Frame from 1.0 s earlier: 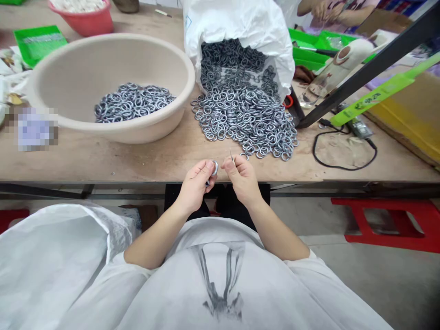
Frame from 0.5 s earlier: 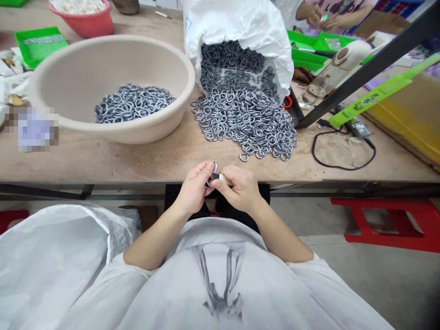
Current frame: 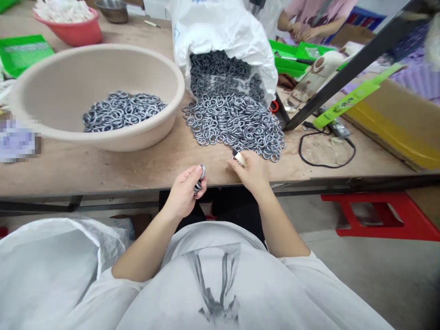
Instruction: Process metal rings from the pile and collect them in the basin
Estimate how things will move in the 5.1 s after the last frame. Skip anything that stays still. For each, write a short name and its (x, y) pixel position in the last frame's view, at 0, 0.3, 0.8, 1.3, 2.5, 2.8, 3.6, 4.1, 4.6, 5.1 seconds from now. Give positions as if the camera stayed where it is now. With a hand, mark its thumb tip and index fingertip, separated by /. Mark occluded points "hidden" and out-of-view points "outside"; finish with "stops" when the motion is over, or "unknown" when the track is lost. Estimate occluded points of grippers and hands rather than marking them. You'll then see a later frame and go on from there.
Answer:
small knife with cream handle: (239, 159) (236, 158) (228, 167) (218, 178) (237, 152) stops
bunch of grey metal rings: (200, 179) (198, 179) (213, 176) (206, 179) hidden hidden hidden hidden hidden hidden
left hand: (207, 168)/(204, 180) (205, 167)/(206, 166) (214, 165)/(213, 177) (210, 161)/(208, 175) unknown
right hand: (228, 160)/(236, 166) (231, 160)/(232, 163) (216, 166)/(213, 165) (210, 182)/(221, 190) (235, 153)/(235, 143) (234, 154)/(235, 149) (233, 154)/(234, 151) stops

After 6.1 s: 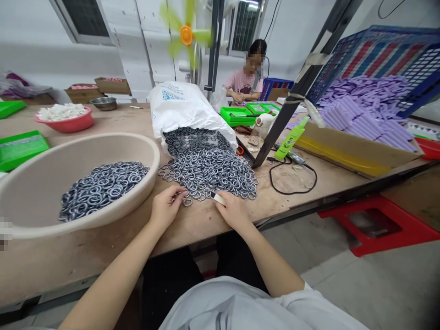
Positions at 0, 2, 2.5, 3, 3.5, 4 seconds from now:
small knife with cream handle: (219, 198) hidden (202, 223) (193, 202) (201, 216) (200, 223)
bunch of grey metal rings: (184, 193) (191, 226) (194, 232) (186, 236) (175, 232) (192, 230)
left hand: (185, 193)/(186, 191) (191, 219)/(192, 233) (197, 225)/(196, 240) (187, 232)/(189, 243) (178, 225)/(182, 226) (190, 219)/(194, 228)

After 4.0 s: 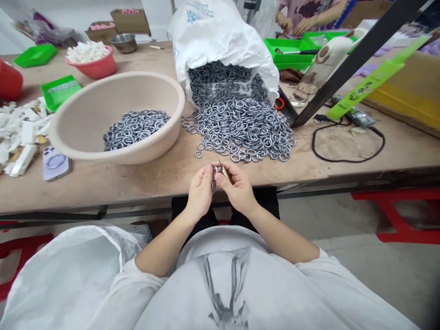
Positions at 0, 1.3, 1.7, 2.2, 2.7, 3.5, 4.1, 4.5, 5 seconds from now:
small knife with cream handle: (224, 171) (217, 155) (209, 157) (231, 172) (227, 175) (204, 147) (230, 169) (224, 176) (218, 181)
bunch of grey metal rings: (214, 177) (200, 189) (182, 183) (215, 179) (213, 181) (195, 184) (207, 183) (211, 180) (209, 184)
left hand: (214, 165)/(216, 176) (204, 175)/(202, 191) (182, 170)/(186, 180) (214, 164)/(215, 175) (218, 168)/(215, 182) (199, 172)/(201, 178) (208, 166)/(208, 177) (212, 171)/(212, 182) (211, 171)/(210, 185)
right hand: (215, 175)/(214, 165) (209, 156)/(215, 162) (201, 160)/(202, 163) (219, 171)/(220, 174) (220, 177)/(224, 185) (200, 152)/(204, 150) (217, 168)/(218, 172) (211, 182)/(212, 171) (214, 184)/(223, 194)

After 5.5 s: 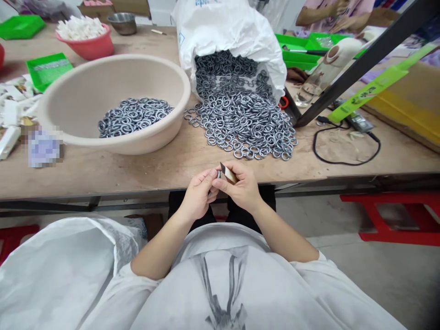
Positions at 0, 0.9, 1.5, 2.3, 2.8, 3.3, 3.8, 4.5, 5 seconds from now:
small knife with cream handle: (228, 173) (227, 158) (226, 147) (226, 166) (219, 181) (210, 145) (218, 175) (225, 177) (223, 179)
bunch of grey metal rings: (215, 180) (214, 187) (196, 180) (212, 181) (209, 184) (206, 186) (205, 187) (206, 191) (207, 193)
left hand: (219, 170)/(215, 182) (217, 177)/(212, 193) (198, 161)/(202, 170) (216, 170)/(214, 183) (214, 172)/(209, 183) (212, 174)/(214, 181) (209, 170)/(210, 179) (214, 176)/(209, 181) (214, 175)/(214, 183)
right hand: (212, 181)/(214, 173) (225, 155)/(228, 169) (212, 149)/(215, 154) (217, 168)/(214, 171) (212, 184)/(223, 194) (205, 150)/(209, 145) (211, 175)/(208, 171) (210, 185)/(209, 169) (208, 188)/(209, 175)

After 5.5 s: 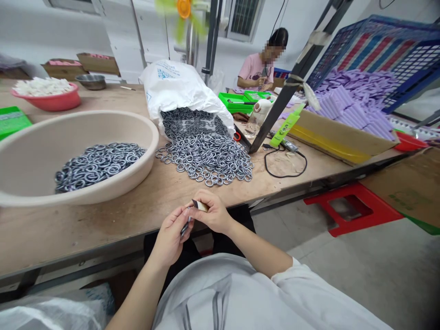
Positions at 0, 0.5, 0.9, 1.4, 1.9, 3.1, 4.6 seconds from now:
small knife with cream handle: (201, 205) (200, 206) (199, 210) (201, 203) (211, 180) (204, 187) (197, 180)
bunch of grey metal rings: (185, 226) (185, 224) (186, 226) (187, 224) (182, 196) (180, 198) (190, 198)
left hand: (192, 209)/(194, 212) (190, 207)/(192, 215) (192, 208)/(194, 213) (194, 207)/(198, 209) (185, 187)/(185, 200) (182, 187)/(183, 200) (193, 186)/(192, 199)
right hand: (185, 213)/(188, 212) (186, 211)/(187, 208) (184, 216)/(187, 212) (187, 209)/(187, 210) (201, 181)/(206, 191) (194, 190)/(201, 194) (187, 181)/(192, 186)

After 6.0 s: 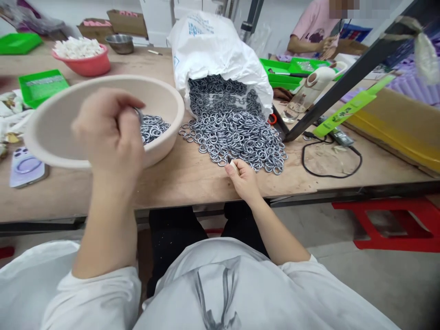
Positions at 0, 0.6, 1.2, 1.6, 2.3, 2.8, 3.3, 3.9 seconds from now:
small knife with cream handle: (233, 165) (231, 168) (230, 168) (231, 166) (217, 137) (217, 138) (223, 133) (212, 141)
left hand: (135, 115)/(145, 109) (212, 138)/(202, 126) (208, 139)/(202, 136) (190, 149)/(197, 145) (214, 138)/(206, 138) (211, 130)/(210, 142) (215, 132)/(210, 146) (210, 130)/(206, 144)
right hand: (226, 166)/(229, 173) (224, 169)/(224, 171) (223, 169)/(223, 170) (223, 168)/(224, 172) (206, 139)/(209, 142) (206, 139)/(207, 138) (212, 129)/(211, 137) (207, 141)/(210, 151)

